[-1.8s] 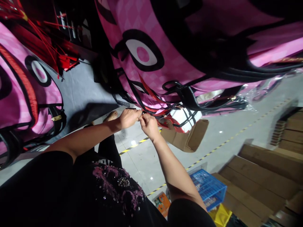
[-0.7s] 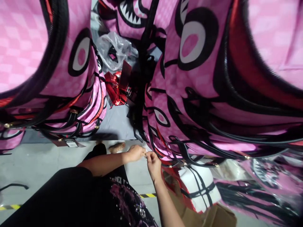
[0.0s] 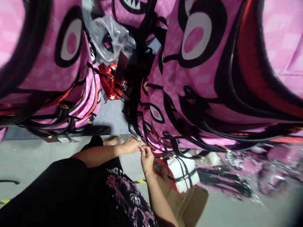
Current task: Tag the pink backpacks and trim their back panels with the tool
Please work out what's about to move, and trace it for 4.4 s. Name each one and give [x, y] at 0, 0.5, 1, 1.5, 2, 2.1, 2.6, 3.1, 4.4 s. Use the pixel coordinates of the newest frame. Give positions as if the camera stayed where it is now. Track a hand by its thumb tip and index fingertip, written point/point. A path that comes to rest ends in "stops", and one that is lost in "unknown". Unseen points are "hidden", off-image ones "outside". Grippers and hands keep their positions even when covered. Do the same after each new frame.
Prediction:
dark red hang tag: [141, 149] [142, 151] [141, 158] [140, 158] [134, 142] [130, 140] hidden hidden hidden
dark red hang tag: hidden hidden hidden hidden hidden hidden [114, 87] [127, 131] [148, 147]
left hand: [140, 151]/[139, 147] [142, 151]/[140, 148] [142, 151]/[141, 149] [142, 152]/[141, 149] [121, 111]/[122, 108] [114, 96]/[113, 93] [114, 96]/[115, 97] [124, 130]/[125, 131] [153, 148]/[153, 145]
right hand: [143, 148]/[142, 150] [144, 148]/[142, 150] [144, 149]/[144, 151] [144, 148]/[144, 150] [139, 141]/[140, 137] [132, 125]/[131, 123] [118, 80]/[116, 83] [151, 141]/[152, 138] [170, 151]/[169, 152]

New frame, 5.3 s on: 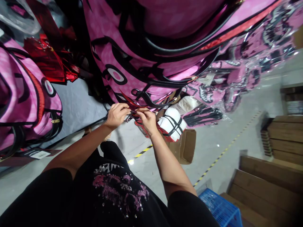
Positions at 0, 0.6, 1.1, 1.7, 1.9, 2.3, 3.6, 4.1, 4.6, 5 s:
dark red hang tag: [129, 117] [132, 117] [135, 117] [135, 116] [135, 118] stops
left hand: [129, 112]/[131, 112] [134, 113]/[135, 114] [133, 114]/[134, 115] [133, 114]/[133, 115] [133, 114]/[133, 114] [134, 115]/[135, 114] [135, 115]/[134, 113] stops

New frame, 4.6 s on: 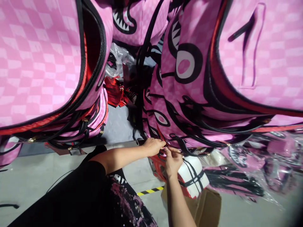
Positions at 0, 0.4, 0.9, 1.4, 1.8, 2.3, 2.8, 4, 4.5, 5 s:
dark red hang tag: hidden hidden [123, 99] [121, 114] [144, 141] [157, 146] [161, 149] [162, 147] [163, 148] [163, 150]
left hand: [163, 147]/[163, 147] [164, 149]/[164, 149] [119, 94]/[117, 89] [119, 87]/[117, 85] [149, 136]/[150, 137] [164, 133]/[166, 135] [166, 148]/[173, 141] [174, 140]/[171, 139] [172, 143]/[171, 145] [168, 143]/[166, 145]
right hand: [167, 147]/[168, 149] [168, 148]/[169, 149] [128, 106]/[126, 104] [130, 110]/[128, 111] [150, 140]/[144, 140] [177, 144]/[178, 136] [195, 149]/[190, 146] [181, 142]/[178, 144] [178, 145]/[174, 146] [176, 146]/[172, 148]

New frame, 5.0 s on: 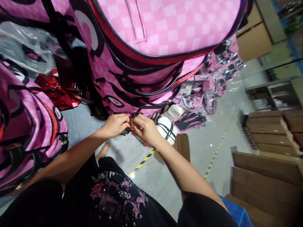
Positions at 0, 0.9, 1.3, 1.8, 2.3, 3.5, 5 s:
dark red hang tag: [125, 131] [128, 131] [129, 132] [128, 132] [128, 132] [130, 130] [130, 127]
right hand: [132, 123]/[131, 126] [131, 124]/[131, 126] [132, 123]/[132, 125] [131, 123]/[131, 124] [131, 121]/[132, 123] [132, 121]/[133, 123] [132, 118]/[134, 117]

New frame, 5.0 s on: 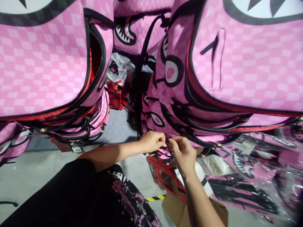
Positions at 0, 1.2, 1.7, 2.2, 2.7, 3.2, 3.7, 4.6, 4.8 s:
dark red hang tag: [164, 146] [164, 146] [159, 134] [159, 134] [159, 134] hidden hidden hidden hidden
dark red hang tag: hidden hidden hidden [123, 96] [134, 121] [151, 146] [155, 135] [166, 137] [167, 139]
left hand: [166, 144]/[166, 144] [164, 140]/[165, 141] [118, 99]/[115, 92] [123, 92]/[120, 90] [125, 93]/[118, 85] [161, 130]/[160, 131] [169, 118]/[174, 120] [178, 123]/[181, 124] [179, 124]/[184, 126]
right hand: [171, 139]/[171, 140] [170, 139]/[171, 140] [136, 118]/[136, 116] [123, 96]/[122, 97] [139, 116]/[137, 117] [171, 137]/[166, 132] [188, 130]/[182, 123] [200, 134]/[187, 129] [196, 133]/[187, 128]

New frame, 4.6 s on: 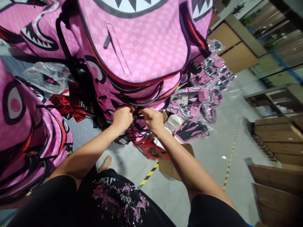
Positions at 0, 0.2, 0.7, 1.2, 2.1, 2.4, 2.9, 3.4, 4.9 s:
dark red hang tag: [127, 128] [128, 129] [122, 140] [122, 134] [127, 136] [130, 136] [131, 136] [132, 135] [138, 128]
left hand: [129, 112]/[132, 112] [130, 112]/[135, 112] [132, 124]/[136, 116] [125, 129]/[127, 118] [132, 121]/[135, 121] [134, 120]/[136, 120] [135, 120]/[137, 119] [134, 121]/[133, 121] [136, 120]/[137, 121]
right hand: [146, 113]/[138, 113] [143, 114]/[137, 113] [154, 116]/[152, 112] [142, 111]/[142, 111] [139, 118]/[138, 121] [141, 120]/[138, 122] [141, 119]/[139, 121] [140, 120]/[140, 124] [142, 117]/[142, 118]

